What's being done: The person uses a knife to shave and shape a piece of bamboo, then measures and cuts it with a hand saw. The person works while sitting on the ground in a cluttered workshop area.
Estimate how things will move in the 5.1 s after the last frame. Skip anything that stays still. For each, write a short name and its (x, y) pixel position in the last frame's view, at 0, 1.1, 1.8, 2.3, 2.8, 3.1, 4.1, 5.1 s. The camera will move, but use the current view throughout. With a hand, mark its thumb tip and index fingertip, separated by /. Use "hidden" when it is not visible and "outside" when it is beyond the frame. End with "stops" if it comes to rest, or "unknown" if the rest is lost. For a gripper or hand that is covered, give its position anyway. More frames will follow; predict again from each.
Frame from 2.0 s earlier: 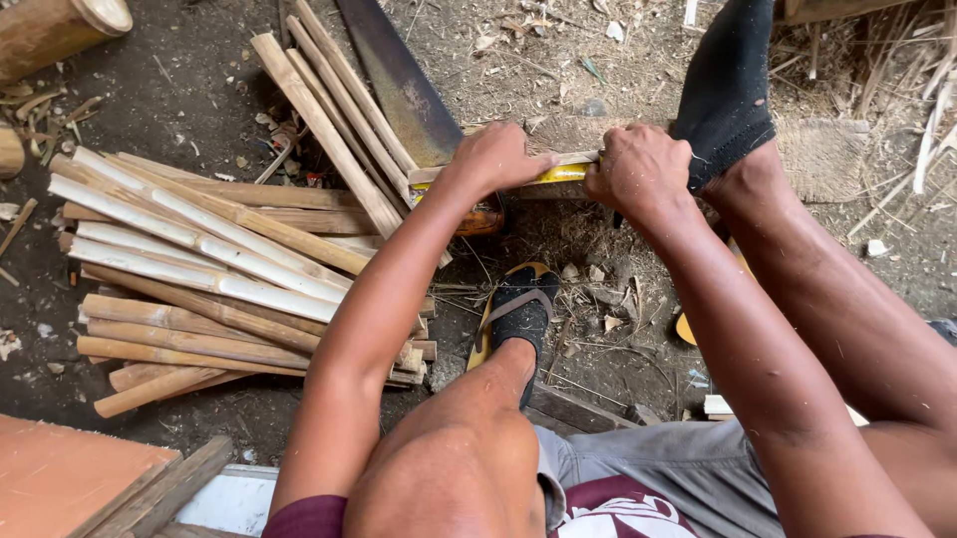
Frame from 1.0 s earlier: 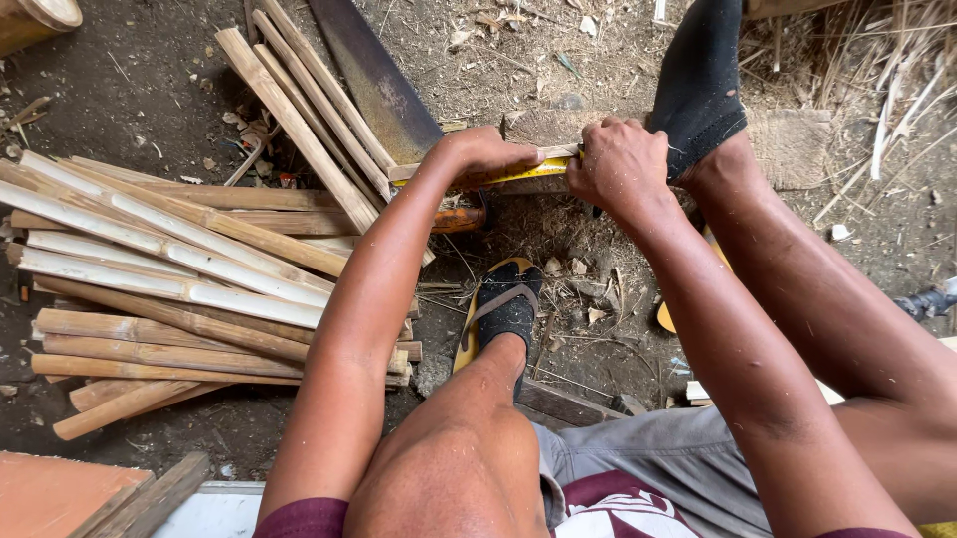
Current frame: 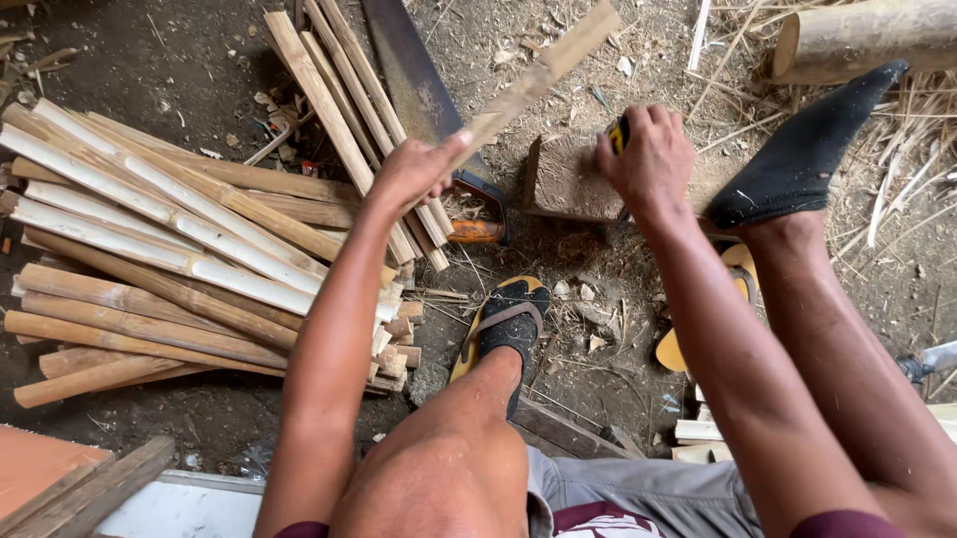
hand saw with black and orange handle: (422, 102) (407, 111) (651, 187) (582, 190) (560, 195) (546, 204) (581, 292) (590, 314)
yellow and black tape measure: (621, 138) (706, 60) stops
flat bamboo strip: (486, 123) (386, 111) (501, 183) (519, 187) (511, 187) (499, 209) (490, 206) (487, 206)
left hand: (462, 139)/(450, 181) (374, 143)/(385, 186) (502, 184)/(464, 212) (537, 178)/(498, 208) (530, 176)/(484, 211) (525, 190)/(479, 225) (530, 187)/(484, 223) (534, 183)/(483, 211)
right hand: (602, 135)/(631, 119) (466, 215)/(461, 187) (631, 289)/(642, 283) (595, 275)/(594, 273) (571, 288)/(571, 277) (565, 299)/(566, 289) (620, 180)/(624, 177) (609, 205)/(612, 198)

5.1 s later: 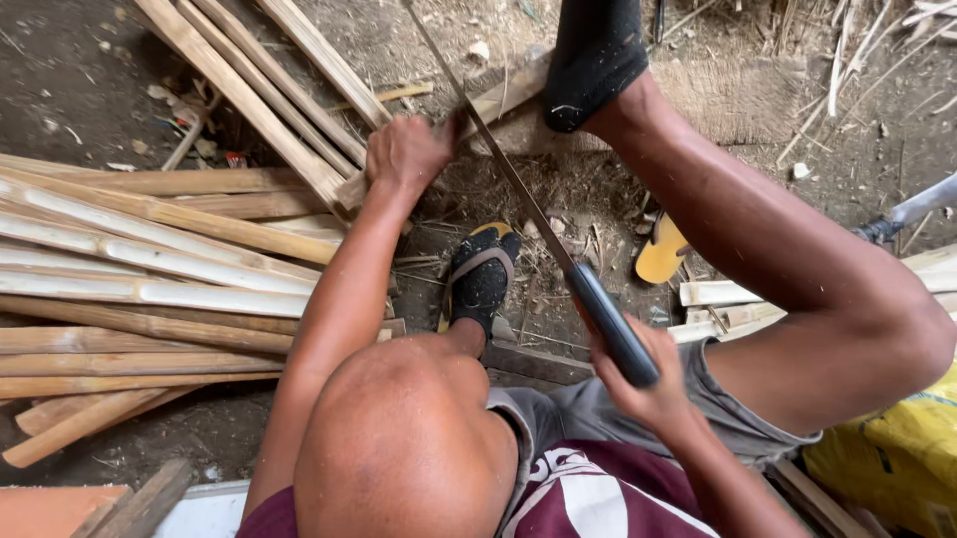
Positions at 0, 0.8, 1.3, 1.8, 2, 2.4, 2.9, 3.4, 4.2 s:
hand saw with black and orange handle: (531, 206) (475, 96) (514, 166) (561, 237) (466, 79) (521, 172) (572, 250) (574, 259) (452, 68)
flat bamboo strip: (426, 145) (447, 156) (441, 158) (441, 155) (432, 148) (434, 155) (434, 153) (430, 159) (421, 151)
left hand: (466, 109)/(424, 152) (479, 125)/(443, 173) (483, 128)/(446, 174) (476, 122)/(442, 168) stops
right hand: (535, 101)/(538, 95) (503, 162)/(508, 160) (532, 119)/(537, 115) (558, 102)/(562, 91) (509, 186)/(515, 175) (546, 121)/(554, 117) (564, 93)/(567, 97) (559, 88)/(561, 93) (512, 187)/(512, 181)

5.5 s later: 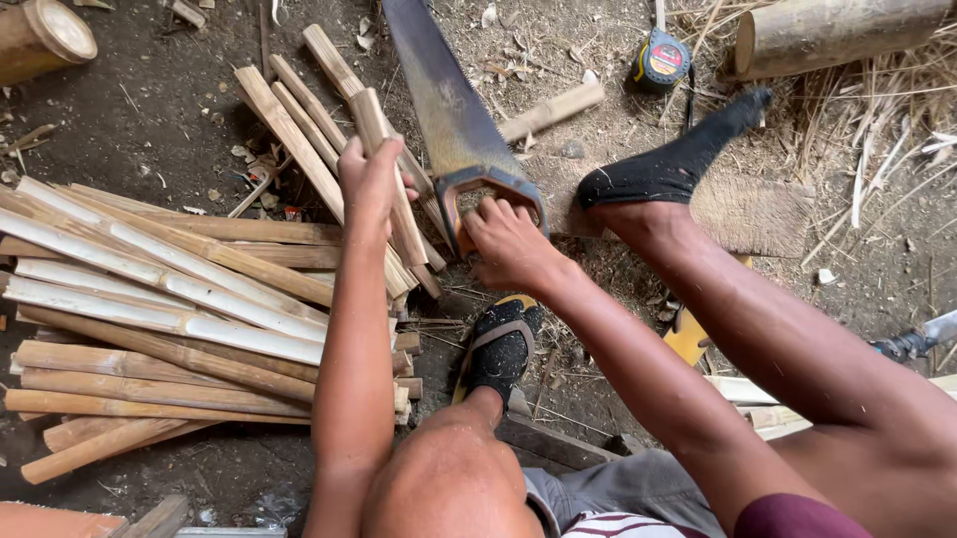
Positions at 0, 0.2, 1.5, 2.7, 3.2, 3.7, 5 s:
hand saw with black and orange handle: (453, 120) (417, 61) stops
yellow and black tape measure: (659, 61) (659, 61) (639, 43) (513, 152) (475, 185) (504, 226) (547, 220)
flat bamboo strip: (387, 176) (438, 134) (416, 114) (413, 120) (399, 111) (375, 86) (381, 73)
left hand: (401, 142)/(381, 135) (444, 111)/(432, 97) (425, 100)/(446, 96) (438, 101)/(438, 103) (370, 94)/(432, 97) (335, 68)/(399, 75) (507, 187)/(470, 184)
right hand: (479, 257)/(466, 216) (550, 135)/(538, 127) (636, 72)/(648, 16) (500, 179)/(509, 109) (461, 197)/(462, 184) (488, 237)/(487, 217) (551, 206)/(538, 193)

